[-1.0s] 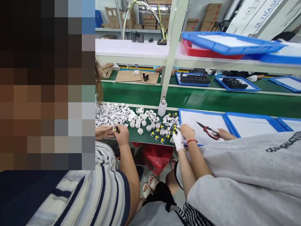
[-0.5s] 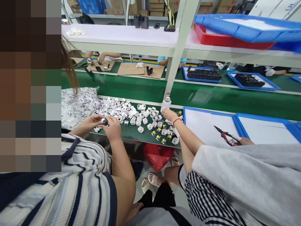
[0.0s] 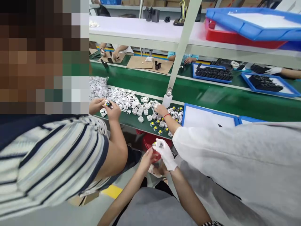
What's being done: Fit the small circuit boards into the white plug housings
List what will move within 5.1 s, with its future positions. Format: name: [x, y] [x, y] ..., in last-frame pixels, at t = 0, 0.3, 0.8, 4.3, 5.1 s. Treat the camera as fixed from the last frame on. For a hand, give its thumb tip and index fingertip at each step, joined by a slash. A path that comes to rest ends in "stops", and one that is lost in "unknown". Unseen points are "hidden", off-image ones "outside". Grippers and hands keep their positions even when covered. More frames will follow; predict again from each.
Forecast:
small circuit board with yellow transformer: [160, 147] [155, 156] [150, 152] [147, 132] [154, 127]
left hand: [154, 151]/[155, 151] [158, 158]/[158, 154] [150, 156]/[150, 149] [150, 130]/[146, 129] [157, 123]/[154, 120]

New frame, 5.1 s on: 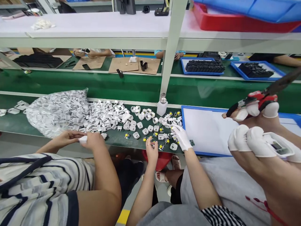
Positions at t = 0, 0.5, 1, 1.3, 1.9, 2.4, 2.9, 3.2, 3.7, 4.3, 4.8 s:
small circuit board with yellow transformer: [153, 145] [168, 144] [164, 149] [162, 151] [161, 163] [163, 164] [169, 152] [175, 140] [179, 137] [184, 134] [187, 135]
white plug housing: [175, 128] [175, 145] [171, 151] [170, 151] [167, 156] [172, 165] [177, 155] [189, 148] [185, 143] [190, 143] [197, 140]
left hand: [156, 141]/[151, 136] [166, 144]/[167, 138] [162, 145]/[163, 141] [161, 149]/[164, 146] [160, 157]/[163, 160] [161, 158]/[163, 159] [166, 146]/[167, 147] [169, 134]/[171, 138] [175, 131]/[173, 137] [162, 131]/[159, 136] [181, 127]/[182, 137]
right hand: [177, 130]/[173, 125] [164, 147]/[164, 139] [200, 153]/[184, 146] [161, 154]/[157, 145] [237, 170]/[212, 155] [254, 189]/[225, 175] [261, 186]/[238, 173] [217, 164]/[197, 155] [179, 143]/[180, 141] [185, 141]/[182, 140] [191, 141]/[187, 138]

